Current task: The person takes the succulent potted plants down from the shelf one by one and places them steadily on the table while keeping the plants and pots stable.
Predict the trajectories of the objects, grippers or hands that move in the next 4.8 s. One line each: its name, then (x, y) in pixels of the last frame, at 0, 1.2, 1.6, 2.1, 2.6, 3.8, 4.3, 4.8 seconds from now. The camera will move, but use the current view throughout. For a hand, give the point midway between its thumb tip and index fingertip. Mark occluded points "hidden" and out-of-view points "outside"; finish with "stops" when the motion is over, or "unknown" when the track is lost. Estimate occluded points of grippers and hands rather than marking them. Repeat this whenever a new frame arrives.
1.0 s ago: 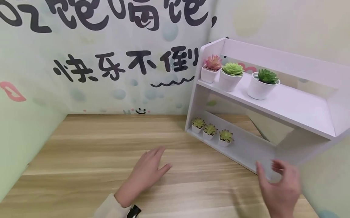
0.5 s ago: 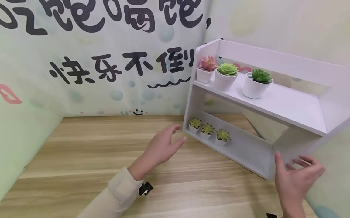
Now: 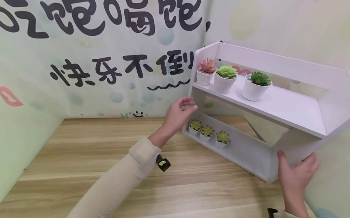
pink succulent in small square white pot: (205, 72) (207, 72) (210, 72) (212, 70) (210, 72) (191, 84) (174, 99) (167, 116)
left hand: (194, 102) (203, 79) (205, 75) (208, 76) (208, 76) (186, 87) (170, 102) (162, 119)
right hand: (293, 148) (288, 155) (288, 156) (288, 155) (287, 157) (283, 156) stops

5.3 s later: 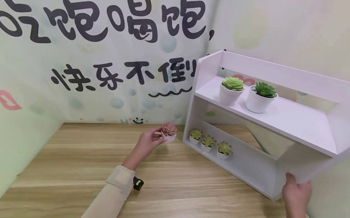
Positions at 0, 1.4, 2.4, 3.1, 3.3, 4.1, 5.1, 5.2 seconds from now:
pink succulent in small square white pot: (169, 132) (173, 144) stops
left hand: (164, 134) (169, 144) (174, 136) (200, 116) (209, 106) (225, 88) stops

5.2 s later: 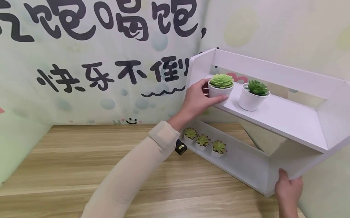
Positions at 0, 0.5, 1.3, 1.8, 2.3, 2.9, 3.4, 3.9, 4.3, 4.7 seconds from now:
light green succulent in round white pot: (221, 87) (203, 99) (161, 116) (148, 128) (142, 134) (142, 139) (146, 142) (149, 143) stops
left hand: (219, 90) (201, 102) (160, 119) (148, 129) (142, 135) (144, 140) (147, 143) (149, 144) (150, 144) (147, 140)

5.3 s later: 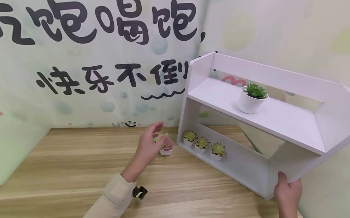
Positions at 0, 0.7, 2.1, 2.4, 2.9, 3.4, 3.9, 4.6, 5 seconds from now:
dark green succulent in round white pot: (253, 99) (253, 99) (254, 97) (254, 99) (247, 100) (227, 101) (197, 109) (173, 129) (152, 131)
left hand: (165, 129) (218, 109) (250, 97) (251, 101) (244, 104) (223, 104) (193, 112) (171, 130) (151, 133)

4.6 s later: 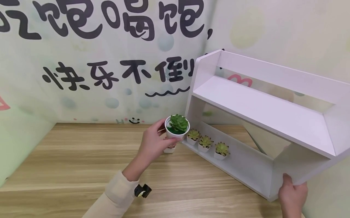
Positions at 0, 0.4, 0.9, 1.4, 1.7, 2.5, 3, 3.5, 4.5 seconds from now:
dark green succulent in round white pot: (177, 127) (156, 129) (134, 133) (131, 139) (132, 142) stops
left hand: (175, 128) (155, 130) (135, 134) (130, 140) (131, 143) (130, 145) (120, 142) (154, 142) (211, 151)

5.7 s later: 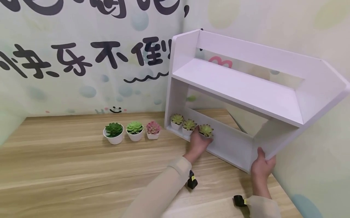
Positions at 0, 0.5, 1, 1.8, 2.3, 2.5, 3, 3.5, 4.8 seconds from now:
yellow-green succulent in small square white pot: (206, 132) (206, 132) (201, 135) (178, 138) (161, 142) (158, 143) (155, 145) stops
left hand: (205, 132) (205, 132) (201, 136) (180, 138) (161, 142) (159, 143) (154, 146) (155, 143) (186, 128)

